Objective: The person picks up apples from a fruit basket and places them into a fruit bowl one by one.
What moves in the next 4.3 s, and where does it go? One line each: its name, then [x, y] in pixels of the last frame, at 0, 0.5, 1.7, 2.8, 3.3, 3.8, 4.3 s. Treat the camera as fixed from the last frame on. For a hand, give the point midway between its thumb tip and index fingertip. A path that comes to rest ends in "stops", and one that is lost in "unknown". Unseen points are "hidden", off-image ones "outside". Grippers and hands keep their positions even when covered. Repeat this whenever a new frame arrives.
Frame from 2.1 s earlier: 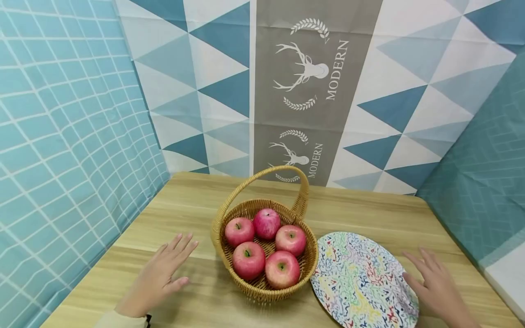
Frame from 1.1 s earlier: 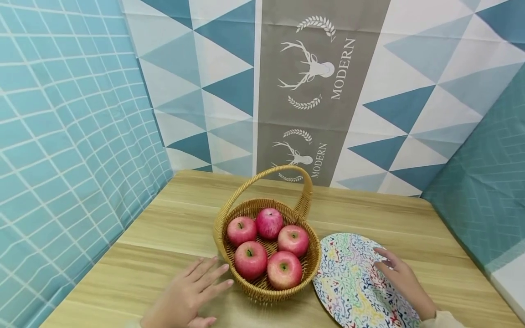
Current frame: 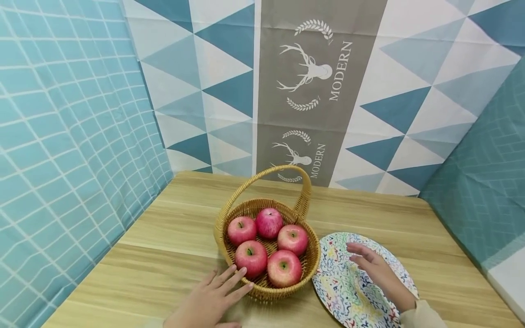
red apple: [285, 270] [285, 270] [285, 270] [283, 269] [282, 270] [283, 268] [290, 252]
right hand: [347, 253] [316, 258] [280, 250] [276, 271] [269, 273] [273, 269] [279, 253]

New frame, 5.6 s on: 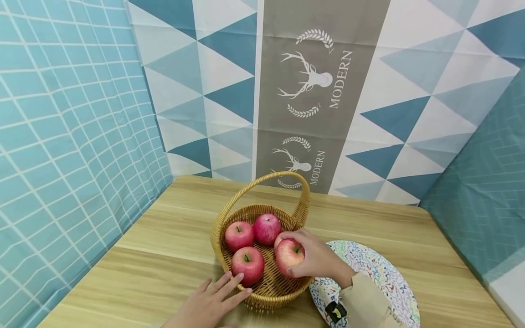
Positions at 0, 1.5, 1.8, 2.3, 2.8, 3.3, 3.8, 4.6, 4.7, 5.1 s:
red apple: [291, 258] [302, 257] [305, 256] [306, 254] [311, 251] [324, 252] [358, 255] [394, 271] [397, 274] [409, 287]
right hand: [280, 258] [291, 258] [294, 257] [295, 254] [300, 249] [314, 249] [346, 252] [385, 264] [388, 267] [401, 280]

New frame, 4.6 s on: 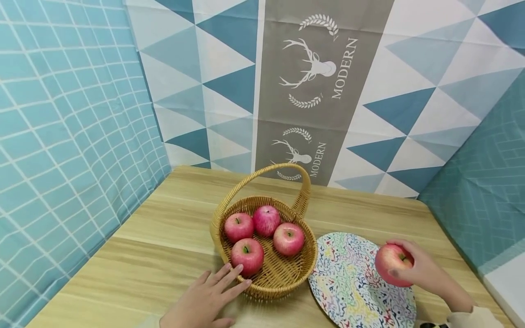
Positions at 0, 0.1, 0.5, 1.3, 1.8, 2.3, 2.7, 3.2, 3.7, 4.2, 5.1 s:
red apple: [395, 264] [398, 267] [410, 281] [396, 283] [397, 285] [395, 285] [393, 286] [393, 287] stops
right hand: [386, 258] [389, 260] [402, 274] [387, 279] [389, 279] [386, 277] [385, 280] [384, 275] [370, 250] [345, 245] [316, 239]

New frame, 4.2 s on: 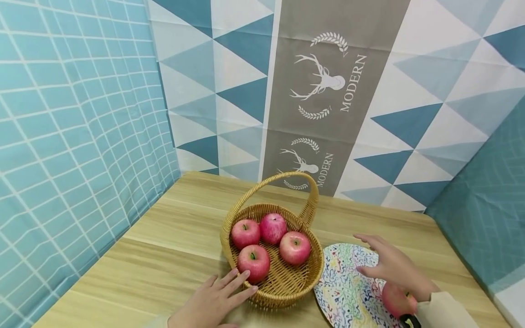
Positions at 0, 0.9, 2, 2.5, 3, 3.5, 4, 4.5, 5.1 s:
red apple: [294, 248] [294, 248] [294, 248] [294, 247] [293, 248] [293, 247] [294, 249] [300, 244] [326, 242]
right hand: [351, 254] [323, 247] [296, 242] [292, 246] [285, 246] [286, 250] [289, 251] [295, 245] [319, 246]

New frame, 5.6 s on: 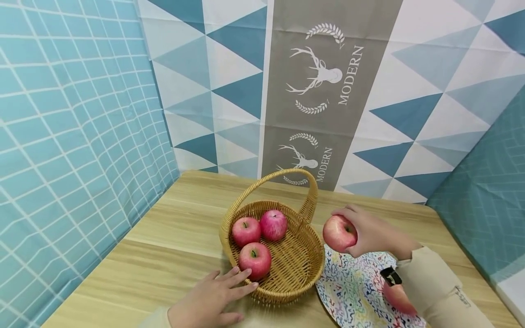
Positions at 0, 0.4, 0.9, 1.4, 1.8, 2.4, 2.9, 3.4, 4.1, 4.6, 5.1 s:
red apple: [340, 233] [352, 241] [354, 245] [364, 242] [377, 244] [405, 252] [398, 252] [391, 252] [385, 256] stops
right hand: [334, 237] [348, 245] [350, 248] [359, 244] [374, 244] [402, 251] [395, 250] [388, 251] [381, 253] [385, 245] [395, 224]

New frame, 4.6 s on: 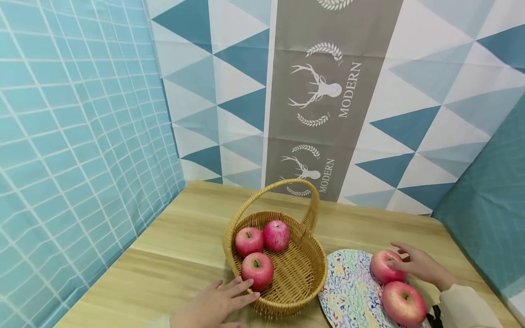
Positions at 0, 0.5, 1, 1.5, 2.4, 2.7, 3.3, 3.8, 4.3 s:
right hand: [390, 255] [399, 234] [375, 227] [347, 235] [291, 230] [276, 237] [260, 250] [250, 261] [244, 274]

